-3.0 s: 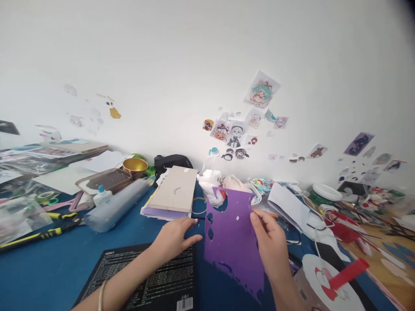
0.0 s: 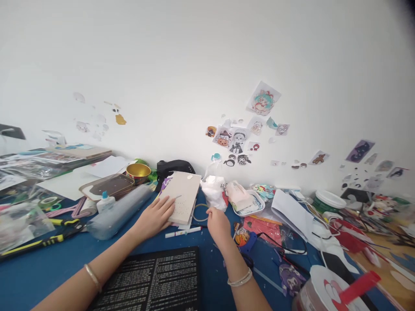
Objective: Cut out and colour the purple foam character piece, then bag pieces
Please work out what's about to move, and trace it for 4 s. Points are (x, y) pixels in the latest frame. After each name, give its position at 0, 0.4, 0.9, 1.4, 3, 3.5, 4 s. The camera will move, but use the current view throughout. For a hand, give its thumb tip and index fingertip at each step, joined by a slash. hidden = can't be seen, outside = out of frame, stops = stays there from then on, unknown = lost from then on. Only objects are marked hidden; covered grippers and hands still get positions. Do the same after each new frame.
black book with pink spine: (154, 282) (154, 282) (146, 288) (188, 253) (173, 195) stops
left hand: (172, 217)/(175, 207) (172, 273)/(174, 241) (177, 264)/(171, 248) (169, 246)/(159, 216) (167, 176)/(175, 190) (161, 183)/(173, 197) (162, 178)/(162, 177)
right hand: (211, 214)/(205, 212) (221, 252)/(220, 241) (230, 253)/(226, 247) (208, 273)/(208, 254) unknown

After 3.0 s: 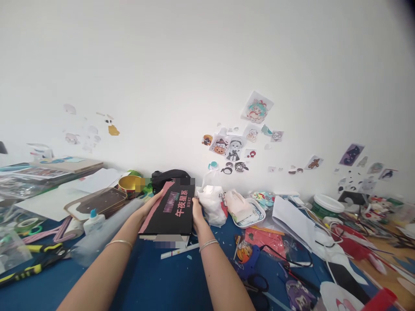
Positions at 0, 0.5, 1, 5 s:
white plastic bag with red print: (213, 204) (213, 204) (213, 204) (212, 194)
left hand: (163, 190)/(171, 204) (156, 197)/(169, 211) (157, 192)/(157, 190) (218, 206)/(216, 197)

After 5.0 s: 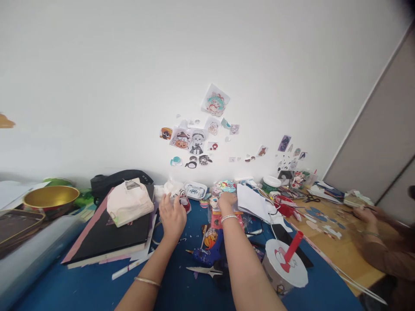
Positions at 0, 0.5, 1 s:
white plastic bag with red print: (172, 194) (168, 203) (168, 203)
teal character pieces with clear bag: hidden (219, 190) (178, 242)
left hand: (181, 204)/(179, 196) (193, 198)/(191, 193) (177, 222)/(186, 218)

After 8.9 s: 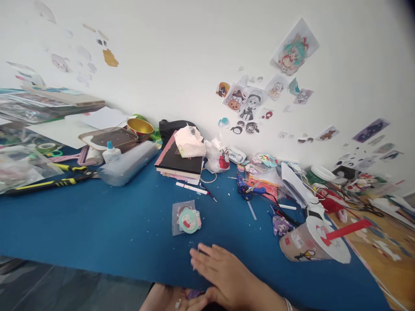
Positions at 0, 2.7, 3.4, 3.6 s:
small foam and paper scraps: (187, 297) hidden (193, 299) (183, 309)
right hand: (201, 307)/(187, 270) (218, 270)/(210, 240) (198, 300)/(195, 256) outside/(181, 282)

